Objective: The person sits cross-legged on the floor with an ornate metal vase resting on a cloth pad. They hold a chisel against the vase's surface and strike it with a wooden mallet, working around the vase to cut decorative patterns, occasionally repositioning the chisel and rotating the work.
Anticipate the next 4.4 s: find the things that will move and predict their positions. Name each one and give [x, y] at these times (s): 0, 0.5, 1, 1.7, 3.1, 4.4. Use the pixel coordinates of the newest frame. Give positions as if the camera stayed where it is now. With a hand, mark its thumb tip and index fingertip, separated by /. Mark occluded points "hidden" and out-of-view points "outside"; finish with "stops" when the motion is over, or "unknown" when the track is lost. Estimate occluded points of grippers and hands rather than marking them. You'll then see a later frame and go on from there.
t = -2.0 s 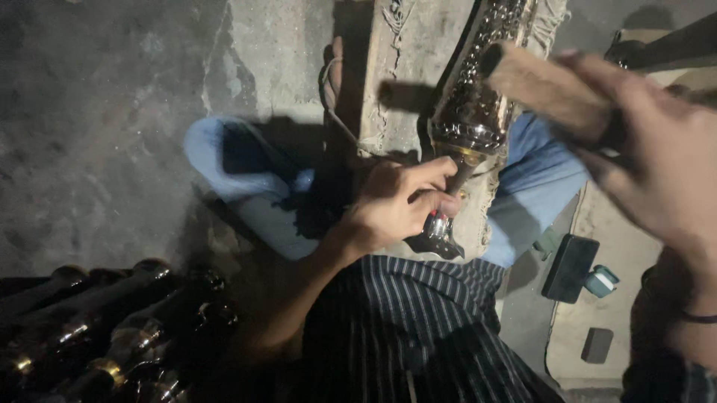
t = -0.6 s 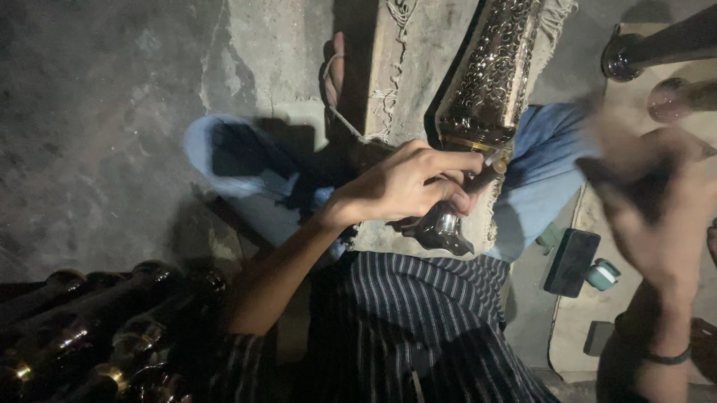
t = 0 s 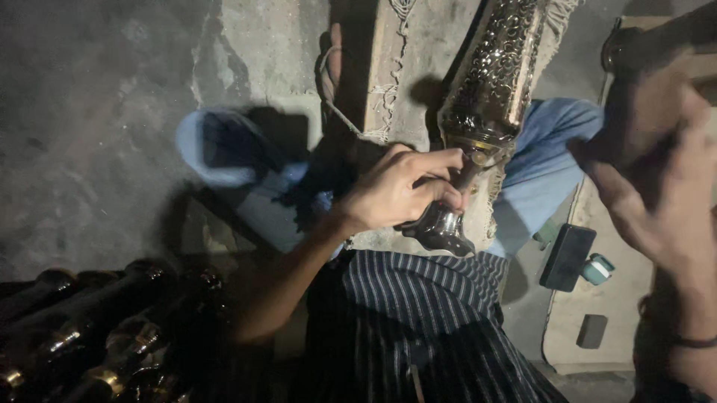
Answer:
wooden block mallet: [644, 118] [553, 113] [454, 141] [430, 134] [646, 89] [607, 81]
metal chisel: [464, 179] [453, 184] [412, 194] [402, 202] [448, 175] [423, 169]
left hand: [456, 188]/[468, 171] [447, 190]/[447, 188] [424, 200]/[420, 199] [421, 209]/[409, 204] [444, 194]/[446, 187] [427, 193]/[431, 173]
right hand: [590, 172]/[585, 141] [573, 156]/[541, 89] [541, 120]/[470, 95] [481, 94]/[516, 91] [583, 128]/[637, 69] [540, 130]/[574, 112]

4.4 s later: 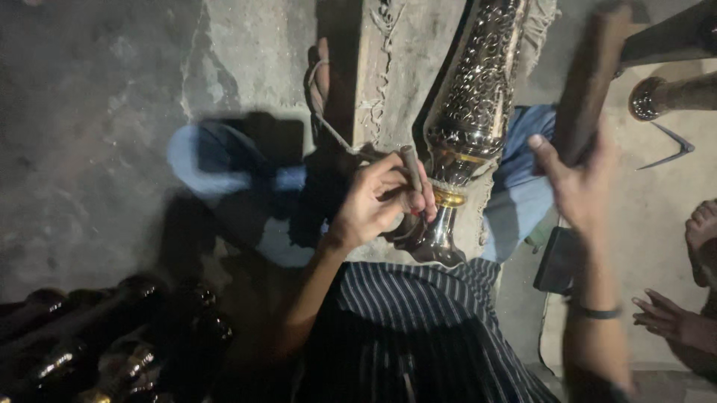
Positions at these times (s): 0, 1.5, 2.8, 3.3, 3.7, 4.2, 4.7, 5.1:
wooden block mallet: [590, 87] [541, 108] [474, 154] [426, 237] [384, 265] [487, 183] [500, 162] [495, 150]
metal chisel: [413, 177] [449, 184] [432, 190] [377, 160] [372, 141] [396, 158] [420, 177] [420, 176]
left hand: [419, 200]/[421, 181] [441, 200]/[454, 191] [418, 201]/[426, 199] [393, 177]/[380, 157] [389, 146]/[375, 129] [413, 167]/[406, 149] [424, 190]/[431, 161] [418, 191]/[425, 164]
right hand: [528, 136]/[560, 117] [540, 170]/[568, 99] [537, 175]/[518, 131] [446, 260]/[458, 219] [430, 257]/[420, 223] [473, 212]/[493, 178] [468, 185]/[495, 171] [471, 190]/[503, 151]

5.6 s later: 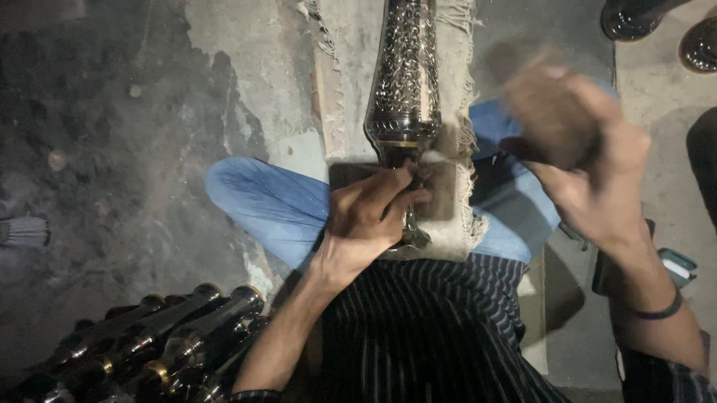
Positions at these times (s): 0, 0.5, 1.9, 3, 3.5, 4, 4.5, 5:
wooden block mallet: [551, 112] [457, 166] [537, 123] [508, 134] [465, 135] [489, 91] [471, 139] [554, 115]
metal chisel: [413, 174] hidden [436, 167] [455, 159] [429, 176] [418, 186] [420, 188] [393, 189]
left hand: [420, 194]/[411, 176] [413, 196]/[413, 185] [445, 182]/[464, 155] [446, 180]/[463, 153] [433, 191]/[428, 168] [427, 198]/[418, 178] [429, 197]/[412, 191] [405, 194]/[404, 182]
right hand: [514, 150]/[539, 79] [510, 169]/[493, 129] [499, 167]/[536, 142] [520, 163]/[535, 107] [531, 158]/[491, 98] [519, 134]/[512, 41] [550, 162]/[511, 117] [547, 162]/[559, 89]

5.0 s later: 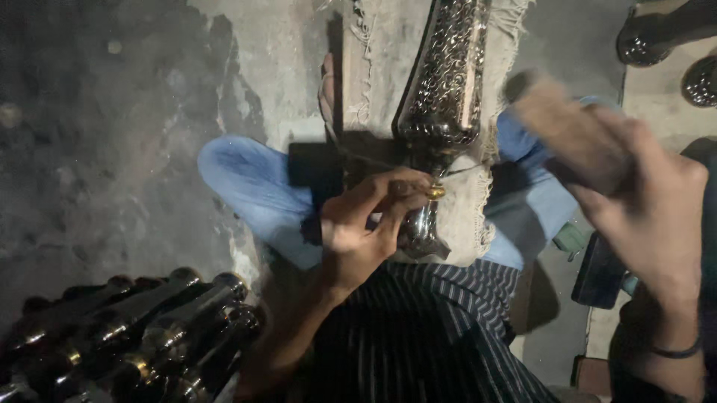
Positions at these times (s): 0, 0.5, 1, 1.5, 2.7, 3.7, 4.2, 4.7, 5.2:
wooden block mallet: [571, 132] [574, 110] [467, 153] [492, 100] [559, 117] [460, 156] [547, 83] [515, 82] [489, 126]
metal chisel: [403, 189] [417, 189] [422, 192] [446, 180] [489, 173] [435, 197] [419, 186] [420, 180] [441, 179]
left hand: [414, 196]/[416, 184] [425, 197]/[425, 175] [430, 203]/[423, 190] [434, 209]/[448, 172] [476, 195]/[488, 165] [430, 202]/[443, 201] [425, 194]/[425, 183] [433, 189]/[431, 188] [445, 196]/[443, 197]
right hand: [557, 177]/[583, 108] [554, 162]/[592, 97] [543, 160]/[501, 101] [522, 158]/[508, 98] [567, 168]/[566, 111] [553, 150]/[506, 101] [566, 140]/[572, 61] [550, 135]/[531, 56] [548, 138]/[520, 80]

